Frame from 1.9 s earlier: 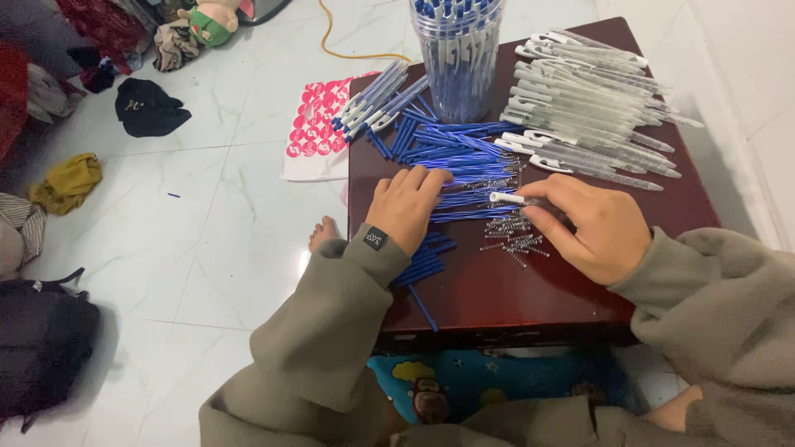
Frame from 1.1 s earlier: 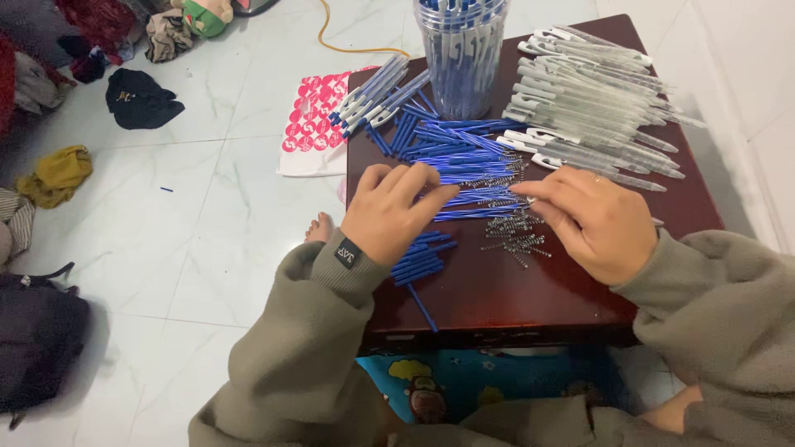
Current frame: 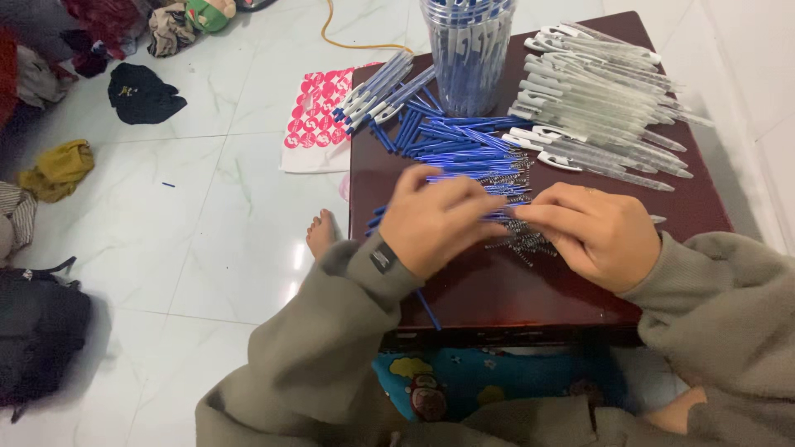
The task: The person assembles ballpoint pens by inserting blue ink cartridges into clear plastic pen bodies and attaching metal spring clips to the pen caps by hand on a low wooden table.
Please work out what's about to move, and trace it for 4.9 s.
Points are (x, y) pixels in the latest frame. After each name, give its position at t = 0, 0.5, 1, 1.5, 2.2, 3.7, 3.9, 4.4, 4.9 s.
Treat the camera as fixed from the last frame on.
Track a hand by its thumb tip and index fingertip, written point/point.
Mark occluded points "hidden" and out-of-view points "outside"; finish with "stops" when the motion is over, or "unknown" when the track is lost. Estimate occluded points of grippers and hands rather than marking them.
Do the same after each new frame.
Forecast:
clear pen barrel with white clip: (584, 216) (588, 213) (590, 211) (591, 210) (602, 211) (612, 207) (613, 205) (591, 231) (594, 239)
short blue plastic pen plunger: (383, 138) (379, 133) hidden hidden (445, 184) (443, 182) (446, 186) (505, 243) (508, 250)
left hand: (507, 229)/(503, 201) (384, 150)/(393, 141) (384, 172)/(392, 179) (396, 166)/(395, 176) (443, 178)/(446, 159) (439, 175)/(446, 169) (442, 181)/(461, 174) (513, 256)/(487, 247) (523, 261)/(500, 247)
right hand: (542, 223)/(516, 213) (540, 214)/(510, 206) (542, 214)/(511, 207) (540, 211)/(512, 204) (554, 211)/(527, 205) (556, 195)/(533, 189) (560, 187)/(535, 181) (532, 253)/(532, 219) (539, 258)/(540, 238)

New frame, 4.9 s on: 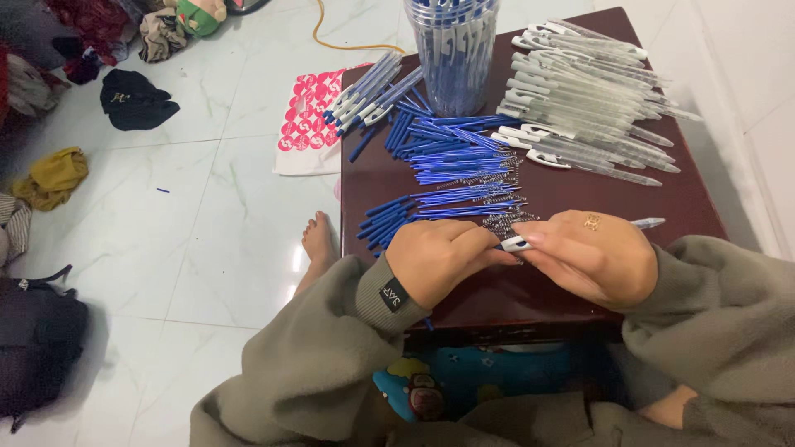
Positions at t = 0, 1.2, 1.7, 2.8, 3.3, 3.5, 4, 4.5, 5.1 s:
clear pen barrel with white clip: (581, 235) (366, 87) (364, 81) (364, 81) (364, 81) hidden hidden hidden hidden
clear pen barrel with white clip: (594, 168) (592, 167) (589, 167) (550, 208) (547, 210) (555, 187) (559, 184) (561, 184) (554, 187)
assembled blue pen with white clip: (393, 96) (393, 96) (393, 96) (393, 96) (393, 96) (393, 96) (393, 96) (393, 96) (421, 105)
left hand: (514, 258)/(491, 245) (349, 102)/(343, 106) (364, 127)/(356, 116) (466, 219)/(457, 221) (476, 204)/(470, 190) (403, 114)/(399, 113) (387, 79)/(398, 77) (396, 95)/(402, 89) (403, 93)/(412, 86)
right hand: (530, 255)/(530, 235) (566, 172)/(572, 150) (568, 168)/(574, 156) (519, 214)/(514, 203) (529, 215)/(510, 208) (556, 191)/(534, 160) (562, 190)/(535, 165) (563, 191)/(530, 170) (557, 196)/(522, 176)

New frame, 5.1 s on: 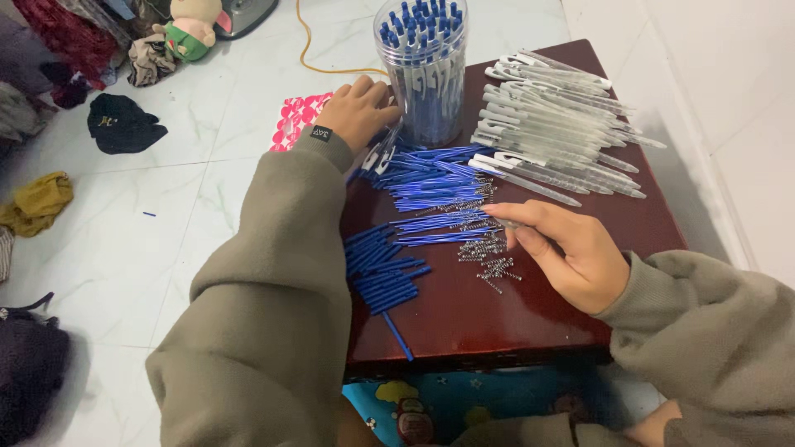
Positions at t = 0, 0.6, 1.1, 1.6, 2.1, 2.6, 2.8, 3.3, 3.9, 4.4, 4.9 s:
clear pen barrel with white clip: (518, 225) (517, 225) (516, 226) (510, 226) (507, 249) (511, 246) (514, 241) (516, 237) (528, 252) (546, 241) (542, 240)
thin blue ink refill: hidden hidden hidden hidden (378, 206) (408, 214) (419, 211) (425, 228) (446, 258) hidden hidden
left hand: (380, 122)/(389, 116) (385, 140)/(387, 131) (395, 152)/(381, 138) (307, 155)/(301, 150) (420, 221)/(412, 219) (450, 229)/(438, 218) (438, 224)/(433, 212) (389, 235)/(404, 233) (459, 264)/(458, 234) (371, 154)/(366, 148) (361, 162)/(356, 147)
right hand: (523, 230)/(490, 210) (523, 229)/(488, 209) (518, 224)/(485, 206) (508, 226)/(476, 210) (498, 255)/(471, 234) (496, 250)/(472, 224) (495, 246)/(472, 217) (499, 240)/(475, 222) (499, 264)/(466, 258) (512, 244)/(474, 233) (510, 243)/(474, 235)

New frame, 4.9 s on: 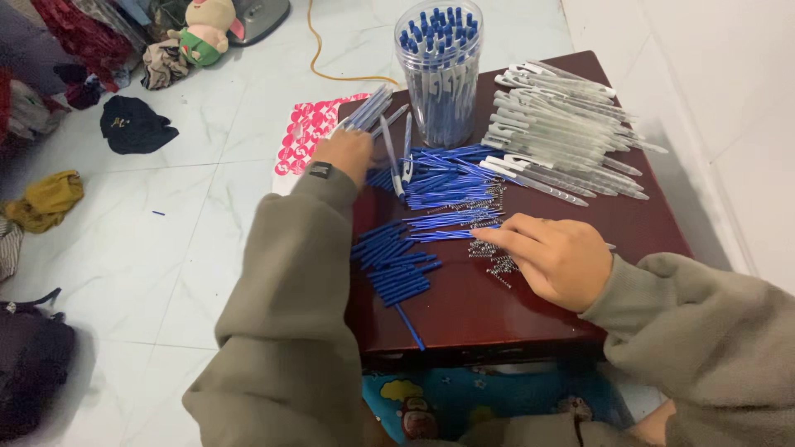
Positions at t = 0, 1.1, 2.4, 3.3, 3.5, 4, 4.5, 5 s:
clear pen barrel with white clip: (544, 240) (554, 235) (553, 232) (546, 242) (547, 241) (334, 117) (367, 120) (365, 121)
short blue plastic pen plunger: hidden (423, 210) (467, 230) (475, 255) (477, 252) hidden hidden hidden
assembled blue pen with white clip: (391, 156) (393, 177) stops
left hand: (369, 165)/(365, 151) (425, 202)/(426, 188) (441, 233)/(448, 227) (486, 266)/(473, 252) (490, 257)/(490, 235) (313, 147)/(308, 141) (353, 151)/(346, 141) (484, 269)/(478, 243)
right hand: (514, 242)/(480, 234) (518, 240)/(492, 234) (515, 239)/(510, 206) (509, 253)/(503, 247) (510, 251)/(501, 243) (545, 192)/(560, 158) (553, 189)/(557, 176) (553, 196)/(559, 176)

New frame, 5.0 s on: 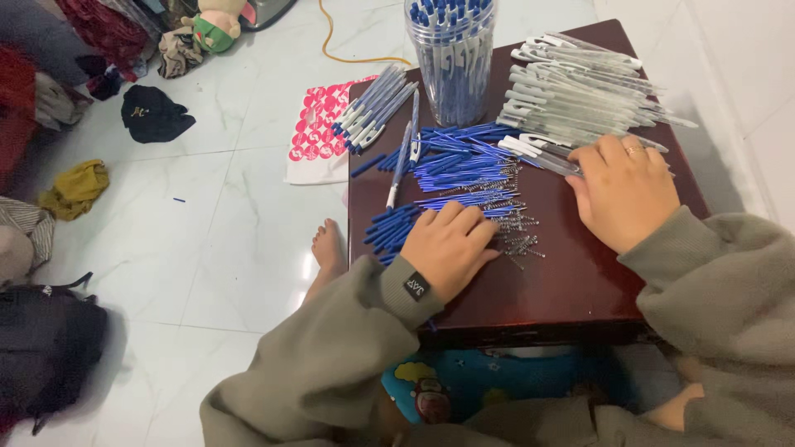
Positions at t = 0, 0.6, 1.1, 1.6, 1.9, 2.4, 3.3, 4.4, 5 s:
clear pen barrel with white clip: (564, 168) (562, 177) (559, 193) (549, 203) (546, 203) (561, 180) (580, 202) (585, 205) (594, 198)
short blue plastic pen plunger: (368, 165) (368, 165) (368, 165) (368, 165) (368, 165) (368, 165) (368, 165) (363, 161) (424, 188)
small metal spring: hidden (489, 224) (490, 205) (484, 210) (479, 205) hidden hidden hidden hidden
left hand: (497, 255)/(491, 229) (481, 225)/(477, 228) (479, 214)/(487, 203) (481, 215)/(481, 203) (477, 213)/(475, 209) (457, 226)/(445, 219) (449, 196)/(443, 216) (349, 173)/(342, 170) (427, 186)/(424, 185)
right hand: (571, 180)/(578, 159) (563, 168)/(581, 189) (561, 170)/(592, 205) (541, 195)/(577, 209) (538, 208)/(549, 207) (557, 192)/(549, 175) (537, 209)/(509, 202) (558, 201)/(513, 197) (568, 186)/(529, 182)

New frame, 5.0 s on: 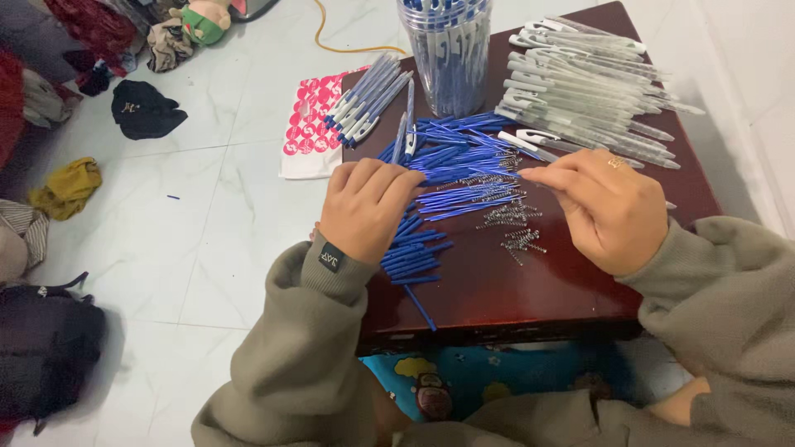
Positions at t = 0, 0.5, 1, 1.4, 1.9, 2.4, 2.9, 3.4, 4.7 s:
clear pen barrel with white clip: (596, 191) (594, 192) (583, 199) (572, 221) (363, 104) (376, 104) stops
clear pen barrel with white clip: (551, 156) (551, 156) (551, 156) (551, 156) (551, 156) (560, 156) (567, 138) (560, 174) (545, 196)
short blue plastic pen plunger: (419, 184) (418, 184) (486, 215) (486, 236) hidden hidden hidden hidden hidden
left hand: (422, 181)/(419, 180) (422, 181)/(419, 180) (471, 221)/(466, 211) (496, 232)/(473, 235) (327, 138)/(326, 136) (359, 146)/(352, 148) (472, 224)/(462, 210) (476, 219)/(466, 220) (479, 203)/(475, 180)
right hand: (568, 178)/(528, 175) (567, 184)/(524, 181) (531, 214)/(536, 183) (522, 237)/(523, 219) (572, 158)/(582, 124) (577, 167)/(579, 150) (608, 161)/(580, 130) (558, 181)/(533, 154) (540, 209)/(517, 183)

